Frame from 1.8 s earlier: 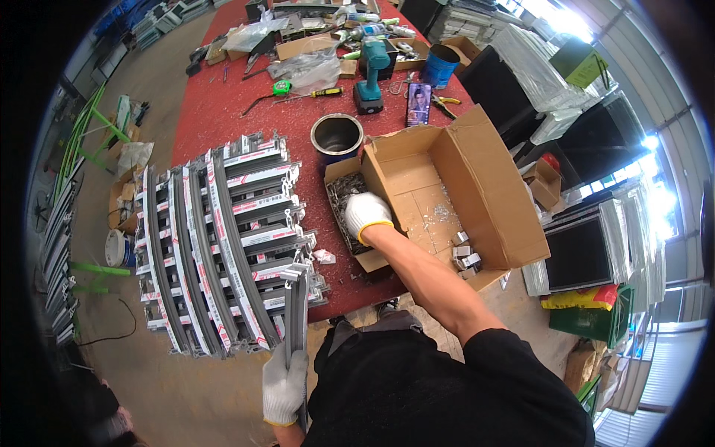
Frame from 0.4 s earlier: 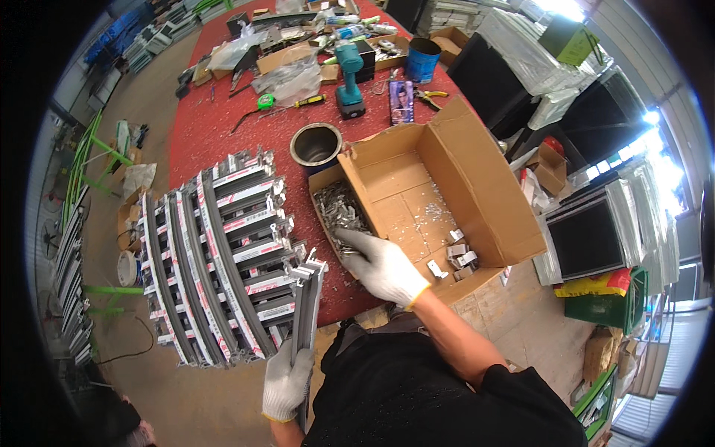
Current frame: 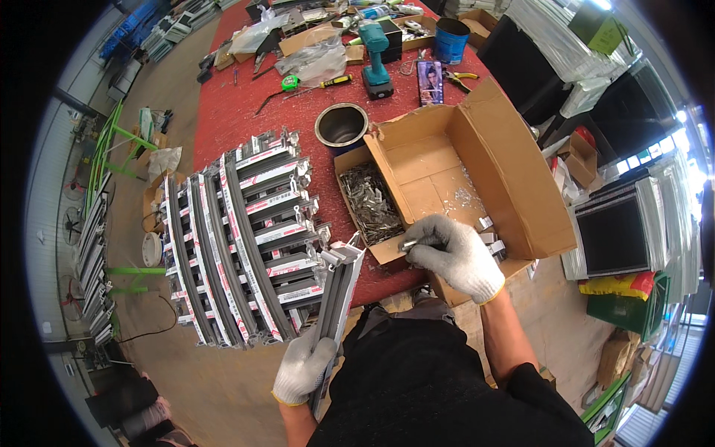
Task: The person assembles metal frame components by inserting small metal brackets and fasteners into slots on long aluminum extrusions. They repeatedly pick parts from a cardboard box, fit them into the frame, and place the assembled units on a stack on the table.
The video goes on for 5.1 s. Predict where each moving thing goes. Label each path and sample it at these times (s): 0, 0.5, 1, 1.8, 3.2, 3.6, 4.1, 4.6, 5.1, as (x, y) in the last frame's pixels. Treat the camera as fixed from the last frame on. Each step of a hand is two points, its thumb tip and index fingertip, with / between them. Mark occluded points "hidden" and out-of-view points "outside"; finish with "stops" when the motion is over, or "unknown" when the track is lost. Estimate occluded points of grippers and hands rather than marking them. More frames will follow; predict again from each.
long grey aluminum extrusion: (332, 324) (346, 326) (347, 324) (341, 322) (324, 329) (317, 332) (311, 337) (316, 336) (329, 332)
small flat metal clip: (411, 244) (383, 236) (377, 244) (364, 244) (349, 254) hidden hidden hidden hidden
left hand: (328, 342)/(335, 338) (346, 345)/(348, 338) (347, 345)/(349, 351) (341, 346)/(342, 340) (322, 352)/(330, 346) (314, 351)/(326, 345) (309, 350)/(321, 347) (316, 350)/(325, 346) (329, 349)/(337, 345)
right hand: (413, 251)/(408, 237) (399, 228)/(386, 222) (386, 231)/(374, 227) (397, 251)/(365, 230) (370, 261)/(359, 253) (397, 278)/(396, 272) (374, 270)/(378, 272) (367, 297)/(367, 296) (388, 292)/(378, 287)

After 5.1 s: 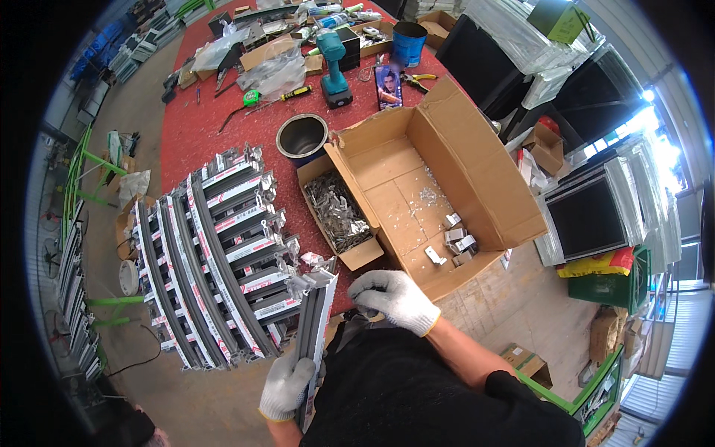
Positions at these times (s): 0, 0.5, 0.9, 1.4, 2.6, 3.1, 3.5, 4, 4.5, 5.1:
long grey aluminum extrusion: (309, 344) (320, 349) (323, 346) (318, 347) (251, 301) (249, 261) (249, 251) (240, 257) stops
large open cardboard box: (428, 190) (428, 190) (428, 190) (428, 190) (428, 190) (428, 190) (428, 190) (428, 190) (428, 190) (413, 182)
left hand: (310, 360)/(319, 356) (319, 368)/(328, 359) (320, 364)/(324, 366) (316, 366)/(317, 366) (231, 273)/(265, 283) (214, 257)/(221, 254) (197, 315)/(198, 303) (204, 325)/(203, 305) (401, 255)/(404, 228) (502, 225)/(517, 205)
right hand: (362, 297)/(352, 294) (364, 252)/(349, 247) (364, 259)/(352, 254) (366, 263)/(352, 261) (280, 335)/(288, 322) (251, 285)/(270, 269) (252, 277)/(270, 263) (287, 272)/(292, 250) (532, 212)/(530, 208) (481, 243)/(483, 243)

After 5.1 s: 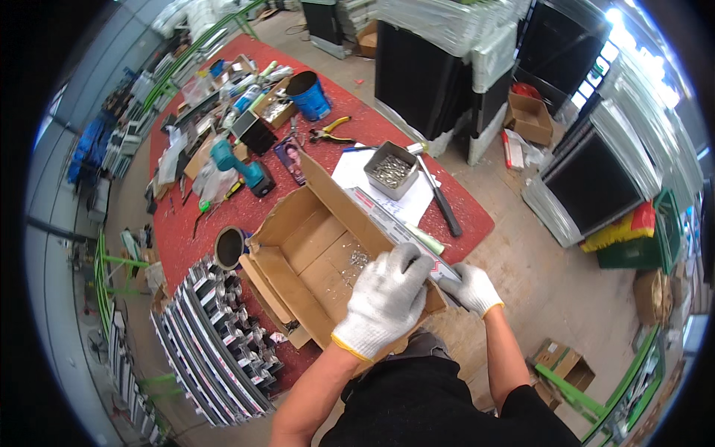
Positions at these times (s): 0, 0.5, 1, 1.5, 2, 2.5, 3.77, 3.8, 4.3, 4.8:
long grey aluminum extrusion: (404, 237) (447, 246) (514, 188) (296, 373) (286, 429) (296, 404) (298, 396) (297, 396) (301, 394) (306, 393)
silver corner bracket: hidden hidden hidden hidden hidden hidden (324, 284) (319, 288) (301, 318) (274, 339)
left hand: (417, 287)/(431, 260) (415, 293)/(424, 270) (420, 298)/(422, 259) (283, 391)/(263, 363) (283, 424)/(298, 426) (285, 411)/(301, 408) (286, 397)/(305, 396) (287, 397)/(306, 396) (290, 398)/(308, 395) (295, 399)/(307, 394)
right hand: (440, 282)/(451, 276) (502, 295)/(508, 280) (542, 303)/(544, 284) (364, 384)/(352, 358) (296, 424)/(285, 414) (380, 286)/(369, 272) (317, 285)/(320, 277) (312, 290)/(315, 281) (295, 320)/(291, 303) (281, 341)/(277, 323)

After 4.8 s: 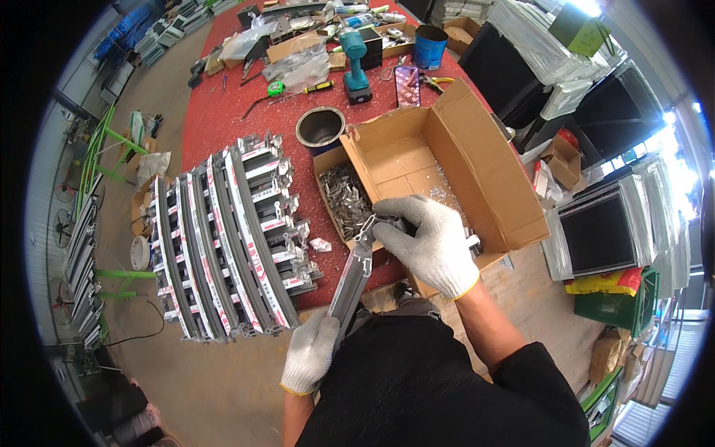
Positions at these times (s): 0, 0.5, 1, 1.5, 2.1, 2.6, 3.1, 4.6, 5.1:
long grey aluminum extrusion: (340, 315) (339, 314) (335, 310) (320, 314) (292, 318) (284, 329) (282, 332) (325, 310) (334, 308)
silver corner bracket: (369, 227) (366, 234) hidden hidden (307, 256) (282, 272) (279, 277) (357, 259) (377, 257)
left hand: (329, 318)/(334, 319) (328, 318)/(334, 320) (325, 315)/(335, 327) (314, 312)/(326, 321) (290, 322)/(295, 328) (278, 332)/(287, 337) (277, 333)/(285, 337) (328, 314)/(321, 313) (340, 313)/(329, 307)
right hand: (382, 230)/(382, 209) (377, 232)/(369, 215) (359, 245)/(353, 225) (329, 250)/(334, 234) (341, 259)/(333, 233) (364, 229)/(361, 219) (348, 202)/(350, 204) (399, 221)/(398, 214) (408, 222)/(402, 203)

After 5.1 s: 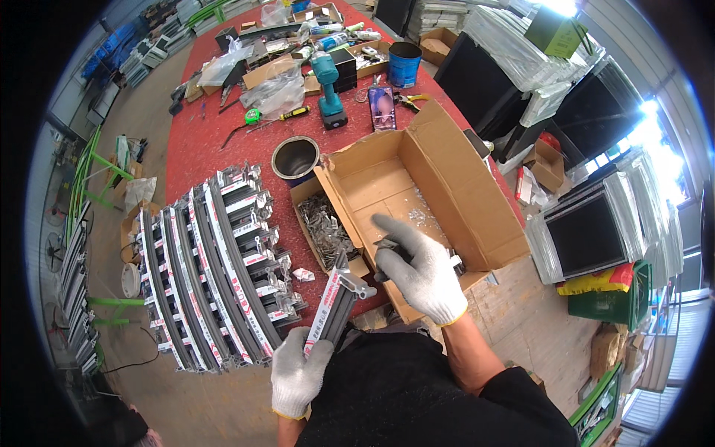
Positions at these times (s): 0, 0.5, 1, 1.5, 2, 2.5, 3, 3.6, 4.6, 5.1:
long grey aluminum extrusion: (320, 337) (322, 337) (325, 338) (320, 333) (309, 328) (277, 346) (272, 355) (287, 359) (319, 359) (315, 356)
silver corner bracket: (357, 286) (363, 286) (370, 290) (361, 288) (344, 274) (292, 293) (288, 305) (309, 311) (366, 319) (363, 316)
small flat metal clip: (384, 242) (370, 244) (356, 254) (351, 252) (333, 248) hidden hidden hidden hidden hidden
left hand: (325, 343)/(315, 337) (330, 344)/(316, 338) (333, 346)/(317, 340) (325, 346)/(307, 333) (313, 340)/(299, 330) (278, 356)/(276, 350) (273, 362)/(271, 358) (289, 367)/(282, 357) (326, 372)/(309, 361) (323, 369)/(305, 359)
right hand: (384, 253)/(378, 234) (377, 250)/(379, 235) (366, 252)/(367, 242) (363, 258)/(358, 245) (355, 256)/(341, 248) (357, 311)/(357, 306) (348, 292)/(355, 294) (345, 306)/(346, 303) (354, 288)/(353, 276) (349, 291)/(347, 278)

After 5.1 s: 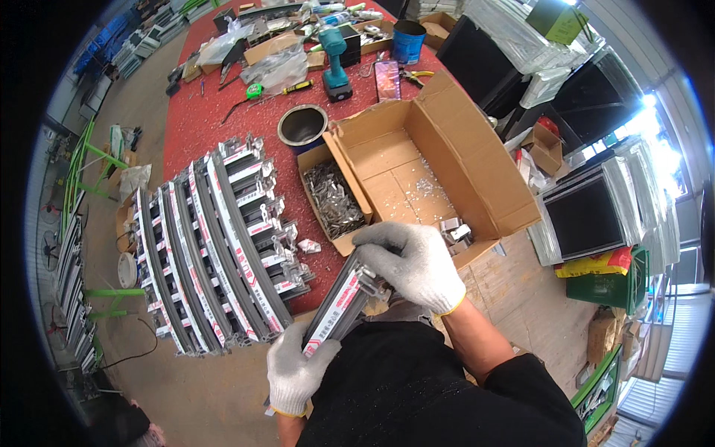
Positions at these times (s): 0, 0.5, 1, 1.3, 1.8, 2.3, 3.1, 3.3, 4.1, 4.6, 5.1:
long grey aluminum extrusion: (325, 330) (315, 326) (241, 288) (222, 265) (225, 251) (294, 343) (332, 326) (327, 319) (329, 309) (335, 311) (330, 307)
silver corner bracket: (374, 285) (357, 276) (243, 190) (195, 125) (127, 187) (186, 374) hidden hidden hidden hidden hidden
silver corner bracket: hidden hidden hidden hidden hidden hidden hidden hidden (401, 206) (385, 204) (377, 212)
left hand: (334, 342)/(314, 334) (323, 336)/(305, 323) (236, 279)/(245, 291) (201, 208)/(222, 229) (177, 235)/(206, 232) (269, 349)/(256, 327) (328, 345)/(323, 341) (326, 335)/(323, 338) (332, 323)/(325, 324) (337, 326)/(327, 316) (332, 327)/(323, 313)
right hand: (365, 253)/(361, 242) (368, 230)/(349, 228) (358, 229)/(338, 230) (333, 254)/(326, 247) (317, 299)/(309, 271) (345, 330)/(327, 318) (442, 220)/(440, 215) (437, 225)/(438, 223) (405, 201)/(390, 189) (386, 211)/(377, 188) (380, 217)/(370, 192)

